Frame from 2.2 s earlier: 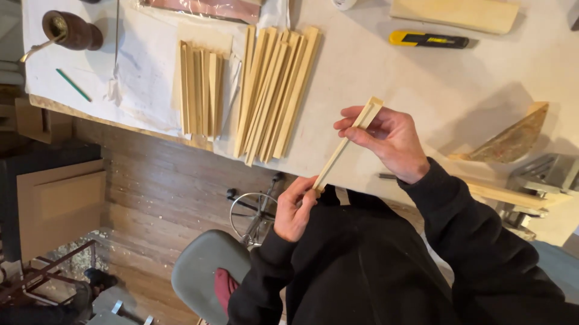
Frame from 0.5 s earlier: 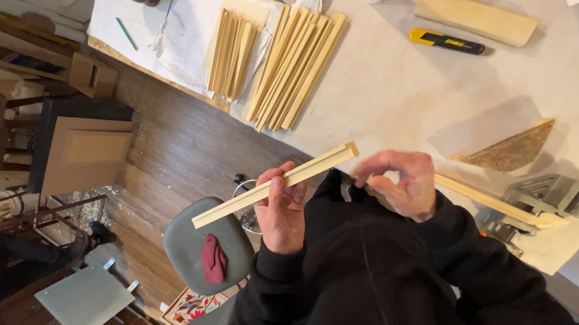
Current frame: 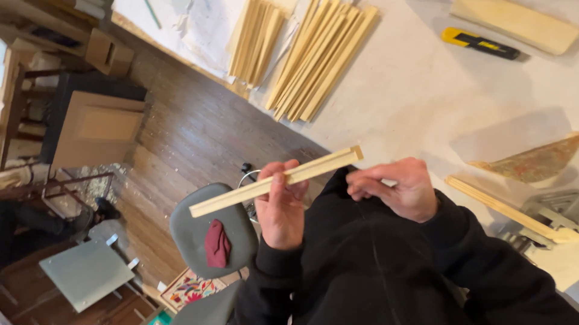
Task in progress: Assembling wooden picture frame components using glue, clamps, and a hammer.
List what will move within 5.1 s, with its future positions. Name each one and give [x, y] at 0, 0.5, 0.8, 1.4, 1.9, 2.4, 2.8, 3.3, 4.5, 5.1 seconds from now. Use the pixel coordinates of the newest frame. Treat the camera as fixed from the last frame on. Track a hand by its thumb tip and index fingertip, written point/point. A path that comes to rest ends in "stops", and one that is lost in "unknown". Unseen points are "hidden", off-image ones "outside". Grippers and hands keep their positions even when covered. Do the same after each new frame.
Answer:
long wooden frame strip: [276, 181] [275, 144] [295, 148] [226, 79] [240, 70] [230, 75] [251, 88] [302, 119] [356, 165] [315, 172]
short wooden frame strip: [266, 47] [266, 47] [266, 47] [266, 47] [266, 47] [257, 39] [246, 59] [320, 103] [369, 144] [330, 155]
left hand: [276, 179]/[279, 167] [279, 173]/[283, 150] [291, 175]/[309, 173] [240, 95]/[233, 97] [255, 77]/[247, 64] [248, 60]/[237, 56] [250, 81]/[252, 82] [288, 125]/[297, 94] [366, 172]/[375, 144] [329, 181]/[329, 145]
right hand: [361, 183]/[355, 182] [355, 174]/[344, 167] [319, 131]/[310, 109] [269, 79]/[268, 92] [270, 89]/[269, 95] [274, 108]/[275, 111] [274, 90]/[281, 75] [326, 104]/[333, 96] [393, 148]/[410, 125] [368, 150]/[368, 126]

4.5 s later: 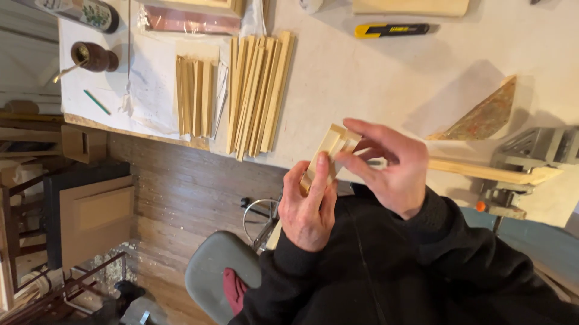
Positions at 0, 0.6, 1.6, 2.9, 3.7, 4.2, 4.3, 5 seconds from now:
long wooden frame strip: [312, 188] [278, 209] [175, 181] [289, 136] [315, 125] stops
short wooden frame strip: [322, 159] [291, 184] [200, 159] [314, 127] [335, 120] stops
yellow and black utility knife: [392, 31] [392, 31] [392, 31] [392, 31] outside outside outside outside
left hand: [333, 185]/[325, 158] [302, 208]/[284, 177] [213, 177]/[192, 148] [316, 130]/[317, 112] [483, 205]/[508, 181] [516, 182]/[550, 168] [520, 182]/[550, 165] [529, 177]/[554, 162]
right hand: [342, 156]/[348, 128] [321, 167]/[313, 144] [262, 86]/[253, 91] [394, 64]/[398, 33] [575, 230]/outside outside outside [567, 192]/[575, 176]

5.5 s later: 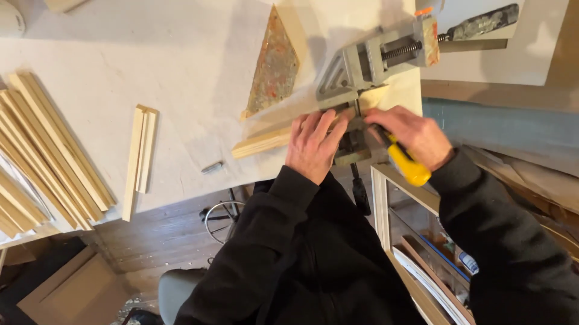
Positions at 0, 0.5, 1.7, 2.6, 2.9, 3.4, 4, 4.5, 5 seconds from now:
long wooden frame strip: [133, 163] [133, 163] [133, 163] [135, 178] [145, 182] [42, 265] [18, 290] [11, 301] [21, 294]
short wooden frame strip: [147, 151] [147, 151] [147, 151] [137, 162] [146, 165] [33, 251] [9, 278] [1, 289] [15, 282]
yellow and black utility knife: [398, 153] [410, 147] [301, 174] [68, 95] [33, 98] stops
white glue bottle with brown nozzle: [9, 18] [9, 18] [9, 18] [9, 18] [9, 18] outside [86, 134] outside outside
left hand: [335, 133]/[347, 111] [334, 133]/[346, 111] [242, 200]/[242, 194] [158, 167]/[130, 148] [165, 169]/[143, 153] [77, 247]/[37, 238] [61, 274]/[11, 272] [53, 284]/[3, 284] [61, 281]/[6, 281]
right hand: [395, 122]/[378, 104] [389, 122]/[379, 105] [281, 185]/[280, 173] [94, 98]/[77, 85] [38, 100]/[52, 81] outside [100, 116]/[86, 132] [77, 170]/[87, 188] [46, 253]/[47, 240]

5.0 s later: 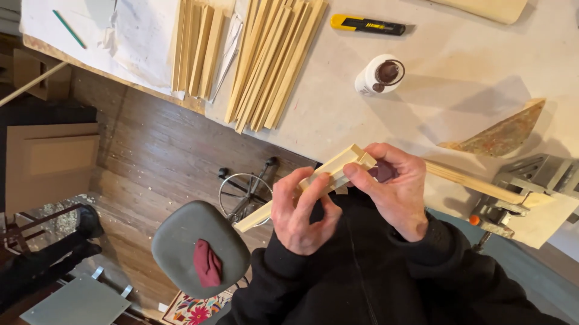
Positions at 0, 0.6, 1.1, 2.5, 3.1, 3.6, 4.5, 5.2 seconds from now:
long wooden frame strip: [297, 188] [306, 191] [307, 191] [285, 190] [283, 187] [283, 187] [284, 190] [285, 192]
short wooden frame strip: [333, 181] [340, 180] [339, 180] [314, 188] [312, 188] [313, 189] [313, 193] [315, 195]
white glue bottle with brown nozzle: [380, 76] [380, 76] [380, 76] [457, 71] [456, 65] [466, 68] [467, 74] [455, 53]
left hand: [323, 196]/[325, 174] [341, 188]/[343, 170] [339, 187]/[340, 169] [328, 190]/[325, 161] [328, 192]/[326, 164] [329, 195]/[329, 166] [331, 197]/[330, 167] [331, 199]/[333, 172]
right hand: [350, 169]/[352, 158] [353, 170]/[353, 159] [353, 170]/[353, 161] [489, 87]/[469, 40] [480, 71]/[491, 15] [491, 73]/[511, 16] [487, 86]/[520, 18] [477, 64]/outside

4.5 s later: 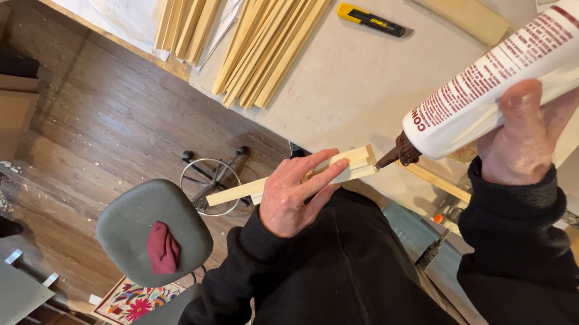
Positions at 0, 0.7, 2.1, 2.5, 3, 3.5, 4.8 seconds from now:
long wooden frame strip: [289, 176] [290, 179] [275, 173] [313, 181] [320, 191] [320, 196] [314, 196]
short wooden frame strip: [317, 183] [319, 186] [302, 179] [339, 193] [346, 203] [347, 208] [343, 204]
white glue bottle with brown nozzle: [493, 89] [491, 66] outside stops
left hand: [332, 190]/[342, 159] [333, 193]/[345, 164] [316, 186]/[323, 152] [347, 203]/[366, 171] [353, 215]/[376, 184] [356, 221]/[380, 191] [357, 214]/[377, 185]
right hand: [509, 104]/[546, 46] [510, 81]/[578, 14] [398, 135]/[374, 123] [417, 177]/[397, 162] [434, 197]/[413, 185] [438, 187]/[422, 175] [419, 230]/[402, 194]

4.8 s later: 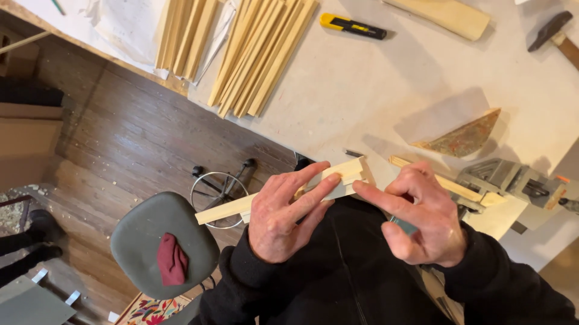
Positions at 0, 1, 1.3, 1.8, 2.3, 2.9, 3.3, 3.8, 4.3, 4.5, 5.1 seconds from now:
long wooden frame strip: [280, 192] [292, 194] [297, 199] [293, 221] [343, 231] [517, 243] [537, 230] [508, 221] [501, 226] [510, 241] [555, 145]
short wooden frame strip: [309, 198] [322, 200] [321, 205] [313, 227] [366, 240] [533, 256] [553, 247] [525, 243] [514, 255] [523, 273] [493, 181]
left hand: [327, 208]/[337, 176] [330, 213]/[338, 183] [326, 210]/[335, 183] [318, 228]/[330, 206] [373, 241]/[390, 224] [533, 260]/[567, 247] [547, 251]/outside [532, 254]/[559, 249] [533, 280]/[551, 273] [539, 300]/[553, 296] [492, 199]/[517, 189]
right hand: [389, 219]/[367, 184] [457, 223]/[388, 182] [384, 200]/[362, 192] [354, 210]/[358, 186] [431, 254]/[433, 253] outside outside outside/[576, 233] outside/[557, 216] [525, 244]/[502, 230] [555, 146]/[551, 137]

